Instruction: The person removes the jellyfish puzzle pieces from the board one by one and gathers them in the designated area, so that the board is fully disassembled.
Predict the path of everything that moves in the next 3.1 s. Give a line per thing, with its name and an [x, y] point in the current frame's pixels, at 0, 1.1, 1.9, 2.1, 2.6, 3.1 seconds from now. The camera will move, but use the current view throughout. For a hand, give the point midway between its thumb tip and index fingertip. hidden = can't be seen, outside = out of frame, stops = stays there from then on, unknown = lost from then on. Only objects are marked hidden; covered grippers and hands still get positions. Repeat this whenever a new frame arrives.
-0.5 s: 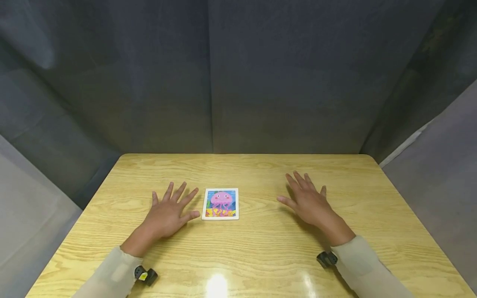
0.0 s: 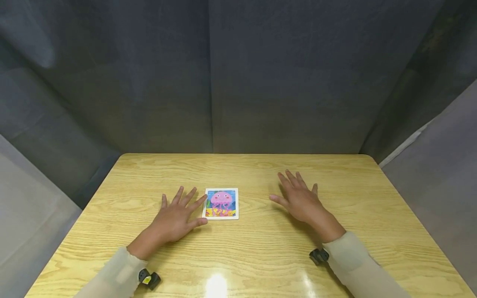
right hand: [281, 184] [260, 188] [242, 190] [238, 190] [231, 189] [225, 189]

